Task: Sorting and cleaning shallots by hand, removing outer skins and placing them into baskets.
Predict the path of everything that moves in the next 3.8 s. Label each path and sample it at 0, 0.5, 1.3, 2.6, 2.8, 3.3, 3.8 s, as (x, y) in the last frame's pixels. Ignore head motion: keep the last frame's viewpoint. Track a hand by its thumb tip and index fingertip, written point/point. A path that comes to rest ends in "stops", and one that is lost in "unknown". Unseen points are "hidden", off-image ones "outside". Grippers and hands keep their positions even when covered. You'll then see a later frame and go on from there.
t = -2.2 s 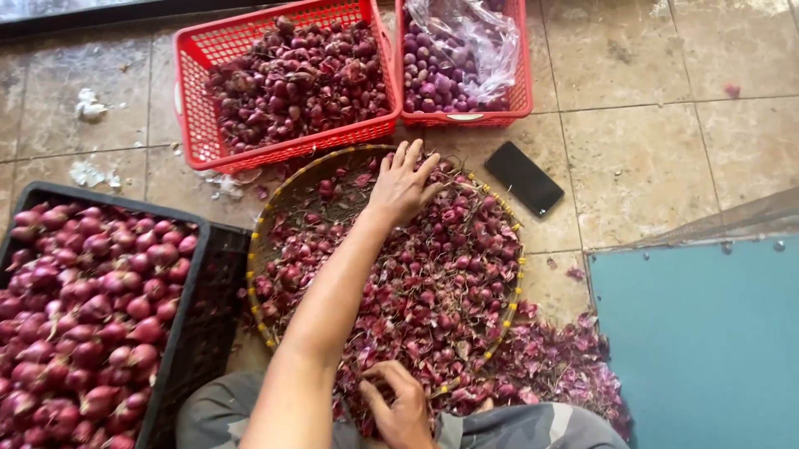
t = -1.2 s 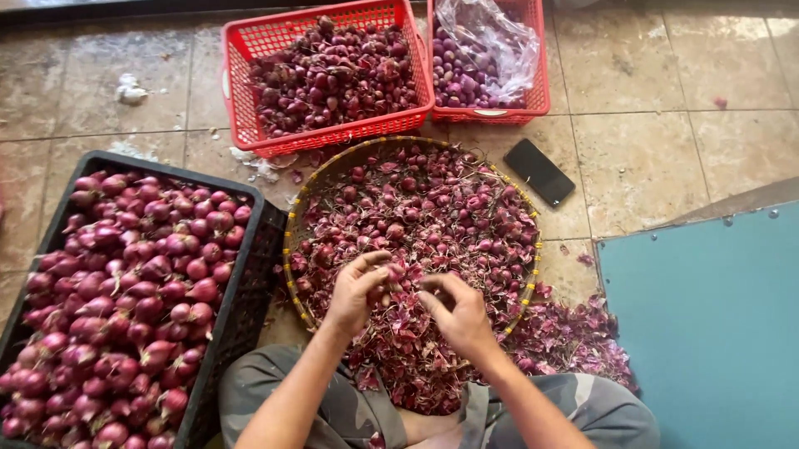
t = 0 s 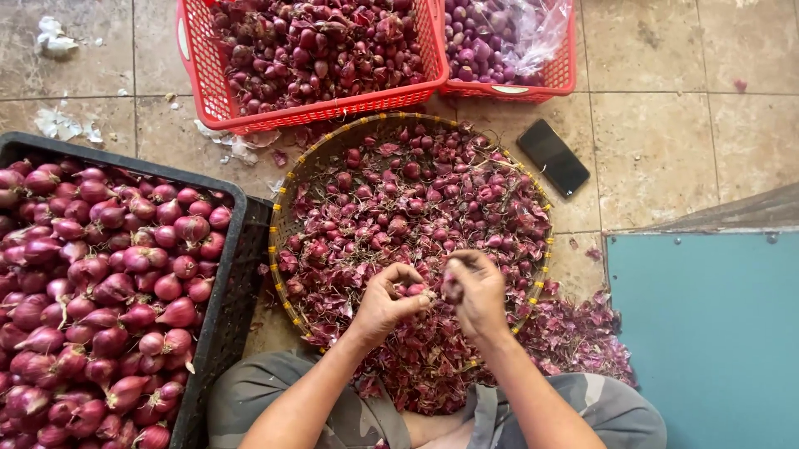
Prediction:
red shallot cluster: (418, 293) (411, 302) (412, 307) (400, 277) (392, 269) (407, 270) (410, 277)
left hand: (432, 303)/(421, 281) (410, 277)/(421, 270) (413, 277)/(435, 262) (426, 293)/(415, 264) (413, 276)/(404, 255) (407, 273)/(408, 251) (421, 284)/(412, 266)
right hand: (451, 262)/(452, 252) (417, 289)/(415, 281) (457, 253)/(440, 284) (429, 278)/(419, 279) (438, 278)/(430, 279) (422, 276)/(421, 255) (431, 271)/(428, 273)

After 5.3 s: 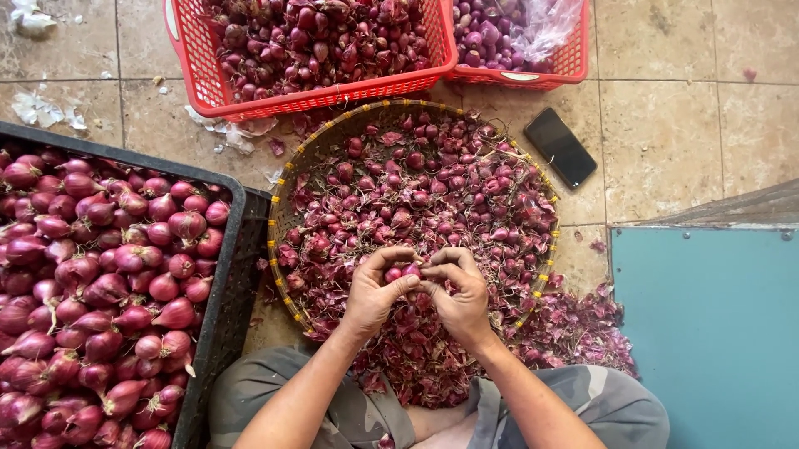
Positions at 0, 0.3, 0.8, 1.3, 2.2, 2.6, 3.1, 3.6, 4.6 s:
red shallot cluster: (403, 273) (410, 277) (413, 284) (416, 283) (127, 385) hidden hidden hidden hidden
red shallot: hidden hidden hidden hidden hidden (487, 291) (464, 334) (456, 356) (395, 357)
left hand: (415, 277)/(409, 252) (410, 269)/(414, 252) (418, 275)/(422, 270) (405, 261)/(413, 258) (143, 318)/(133, 322) (138, 301)/(72, 272) (479, 359)/(476, 333) (469, 365)/(463, 356) (384, 352)/(401, 345)
right hand: (417, 279)/(421, 274) (414, 281)/(422, 284) (423, 274)/(427, 279) (409, 290)/(411, 273) (488, 291)/(497, 269) (496, 294)/(480, 286) (472, 331)/(455, 315) (466, 342)/(453, 350) (428, 359)/(426, 357)

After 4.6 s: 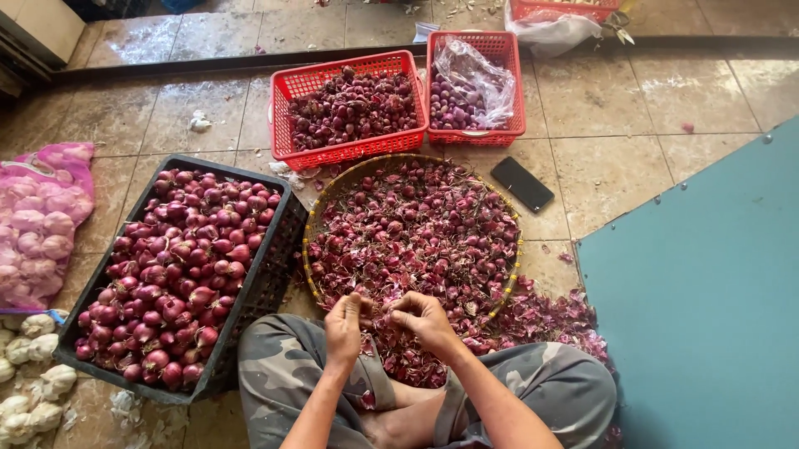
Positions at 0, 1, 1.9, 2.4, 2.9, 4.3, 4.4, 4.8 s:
red shallot: (366, 308) (399, 317) (363, 314) (386, 317) (383, 326) (378, 329) (377, 327) (382, 345)
left hand: (355, 297)/(373, 304) (404, 328)/(395, 312) (379, 320)/(365, 300) (391, 329)/(387, 314) (393, 338)/(385, 315) (367, 320)/(377, 313) (366, 318)/(377, 312) (373, 328)/(388, 324)
right hand: (392, 315)/(389, 312) (399, 299)/(407, 309) (412, 305)/(411, 304) (389, 325)/(386, 324) (396, 323)/(394, 325) (415, 303)/(408, 301) (395, 314)/(390, 304) (390, 327)/(391, 328)

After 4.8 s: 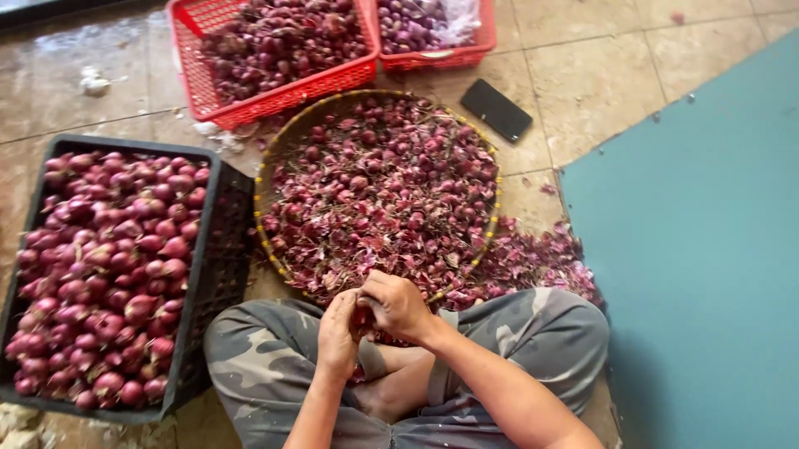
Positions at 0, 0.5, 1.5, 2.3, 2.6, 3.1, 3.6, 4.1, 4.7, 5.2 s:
red shallot: (361, 314) (338, 318) hidden (344, 323) (343, 326) (341, 330) (339, 334) (346, 336) (344, 328) (343, 321)
red shallot: hidden (474, 195) (361, 285) (360, 288) (363, 292) (368, 302) (346, 317) (354, 324) (351, 315) (348, 308)
red shallot: hidden hidden hidden hidden hidden hidden hidden (449, 195) (366, 294) (366, 296)
left hand: (348, 298)/(364, 291) (331, 298)/(337, 287) (373, 297)/(362, 288) (372, 308)/(357, 290) (375, 305)/(358, 284) (378, 307)/(364, 286) (341, 310)/(343, 301) (351, 312)/(358, 305) (360, 298)/(360, 289) (371, 312)/(358, 289)
right hand: (366, 298)/(367, 299) (480, 202)/(472, 194) (365, 278)/(368, 272) (363, 290)/(363, 276) (359, 285)/(360, 280) (362, 284)/(366, 277) (470, 188)/(465, 175) (439, 201)/(444, 186) (368, 302)/(362, 305) (364, 306)/(364, 305)

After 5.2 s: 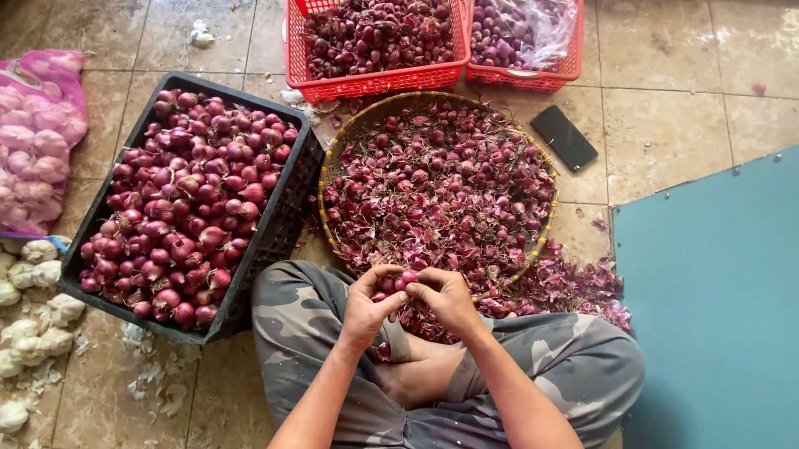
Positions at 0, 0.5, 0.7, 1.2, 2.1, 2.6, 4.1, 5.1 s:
red shallot: (380, 297) (379, 296) (380, 295) (378, 292) (384, 314) hidden hidden (384, 304)
left hand: (408, 295)/(400, 270) (409, 298)/(398, 272) (418, 299)/(406, 267) (418, 297)/(403, 269) (393, 278)/(396, 277) (422, 302)/(409, 281) (399, 294)/(403, 274) (411, 301)/(405, 281)
right hand: (405, 287)/(405, 286) (407, 295)/(412, 293) (411, 281)/(415, 288) (415, 287)/(416, 290) (404, 283)/(398, 265) (430, 256)/(417, 277) (392, 292)/(390, 273) (417, 270)/(410, 275)

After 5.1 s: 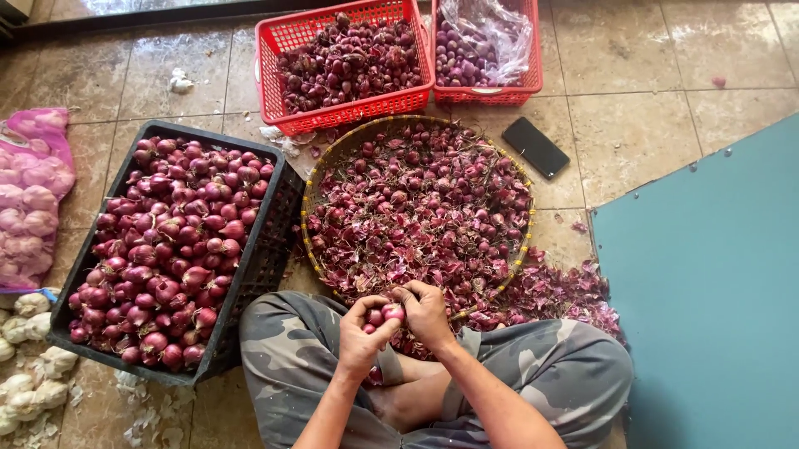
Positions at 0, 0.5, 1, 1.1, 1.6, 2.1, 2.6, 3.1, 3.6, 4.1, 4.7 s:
red shallot: (370, 329) (367, 343) (374, 347) (369, 348) (374, 338) hidden hidden hidden hidden hidden hidden
red shallot: (375, 317) (370, 325) (384, 331) (379, 330) hidden hidden hidden hidden hidden hidden hidden
red shallot: (393, 312) (371, 305) (389, 313) (383, 311) (374, 302) (322, 303) (64, 181) hidden hidden hidden hidden
unpeeled red shallot: hidden hidden hidden hidden hidden hidden hidden hidden hidden (474, 196) (420, 250)
left hand: (395, 323)/(389, 304) (359, 302)/(376, 291) (377, 305)/(395, 299) (371, 305)/(390, 298) (360, 300)/(374, 294) (307, 285)/(317, 277) (80, 174)/(74, 170) (121, 170)/(118, 167) (284, 295)/(276, 279) (292, 290)/(285, 279) (307, 291)/(302, 283)
right hand: (399, 291)/(392, 298) (380, 305)/(373, 293) (417, 278)/(405, 286) (430, 266)/(420, 274) (378, 322)/(373, 313) (409, 283)/(404, 279) (399, 290)/(398, 286) (398, 286)/(399, 282) (452, 235)/(450, 228) (466, 203)/(479, 183) (421, 248)/(410, 244)

